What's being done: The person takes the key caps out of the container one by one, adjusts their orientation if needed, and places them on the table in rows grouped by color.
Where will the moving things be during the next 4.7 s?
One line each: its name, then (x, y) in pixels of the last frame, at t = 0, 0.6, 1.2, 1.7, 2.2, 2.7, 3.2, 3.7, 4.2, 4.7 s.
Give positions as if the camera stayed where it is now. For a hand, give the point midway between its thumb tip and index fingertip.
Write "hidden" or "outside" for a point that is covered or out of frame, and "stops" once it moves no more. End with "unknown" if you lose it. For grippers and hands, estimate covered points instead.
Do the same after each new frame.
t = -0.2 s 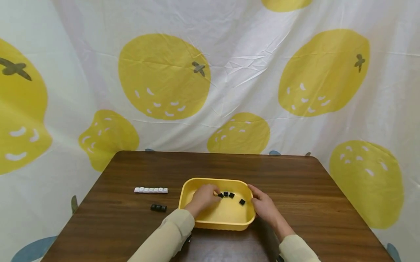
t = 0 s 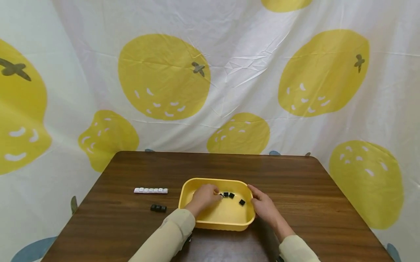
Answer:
black key cap: (220, 194) (220, 196) (219, 196) (217, 194) (216, 190) (214, 189) (206, 186) (194, 183) (177, 184) (154, 192)
left hand: (222, 192) (221, 195) (220, 194) (220, 191) (220, 189) (217, 186) (210, 184) (199, 181) (183, 181) (161, 189)

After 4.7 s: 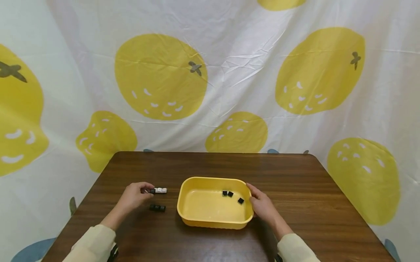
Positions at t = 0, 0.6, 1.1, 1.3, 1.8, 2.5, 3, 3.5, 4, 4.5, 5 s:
black key cap: (152, 191) (148, 204) stops
black key cap: (224, 193) (224, 193) (224, 193) (224, 193) (224, 193) (224, 193) (224, 193) (224, 197) (223, 196) (220, 197) (218, 199)
left hand: (160, 189) (154, 202) (155, 203) (155, 203) (161, 191) (199, 182) (220, 187) (226, 194) (225, 195) (220, 194) (217, 196)

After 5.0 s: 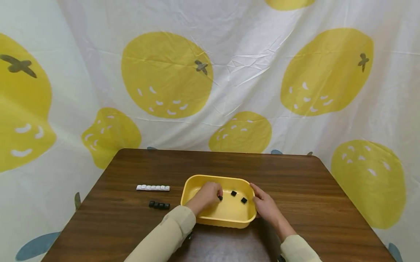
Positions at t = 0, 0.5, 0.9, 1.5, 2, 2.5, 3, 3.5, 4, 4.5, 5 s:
black key cap: (220, 198) (219, 198) (219, 198) (218, 194) (213, 189) (188, 183) (152, 188) (144, 201) (146, 204) stops
left hand: (220, 195) (219, 194) (220, 196) (220, 193) (216, 187) (193, 180) (159, 184) (151, 197) (153, 200) (153, 197) (169, 187)

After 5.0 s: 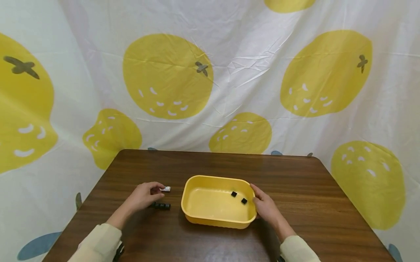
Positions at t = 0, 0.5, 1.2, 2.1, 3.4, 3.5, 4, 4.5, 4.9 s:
black key cap: (234, 194) (234, 194) (234, 194) (231, 198) (223, 201) (222, 201) (222, 200) (220, 196) (212, 190)
left hand: (169, 188) (209, 186) (233, 191) (232, 196) (222, 198) (222, 197) (224, 197) (221, 194) (215, 189)

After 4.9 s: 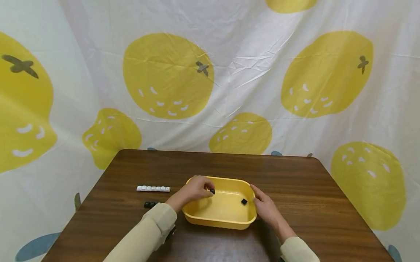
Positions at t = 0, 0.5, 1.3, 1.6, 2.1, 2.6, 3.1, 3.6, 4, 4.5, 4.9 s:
black key cap: (213, 191) (194, 183) (143, 193) (139, 200) (142, 204) stops
left hand: (215, 190) (198, 182) (151, 190) (146, 198) (150, 201) (158, 190) (182, 182) (218, 187) (238, 192) (242, 200) (245, 199)

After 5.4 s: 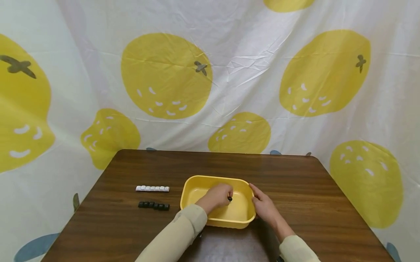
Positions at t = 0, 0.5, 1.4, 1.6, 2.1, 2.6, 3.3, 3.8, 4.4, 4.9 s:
black key cap: (230, 199) (224, 197) (225, 199) (223, 197) (220, 199) (220, 200) (221, 201) (221, 202) (220, 199) (212, 189)
left hand: (230, 196) (224, 193) (225, 197) (224, 196) (221, 196) (221, 197) (222, 198) (222, 199) (222, 197) (215, 187)

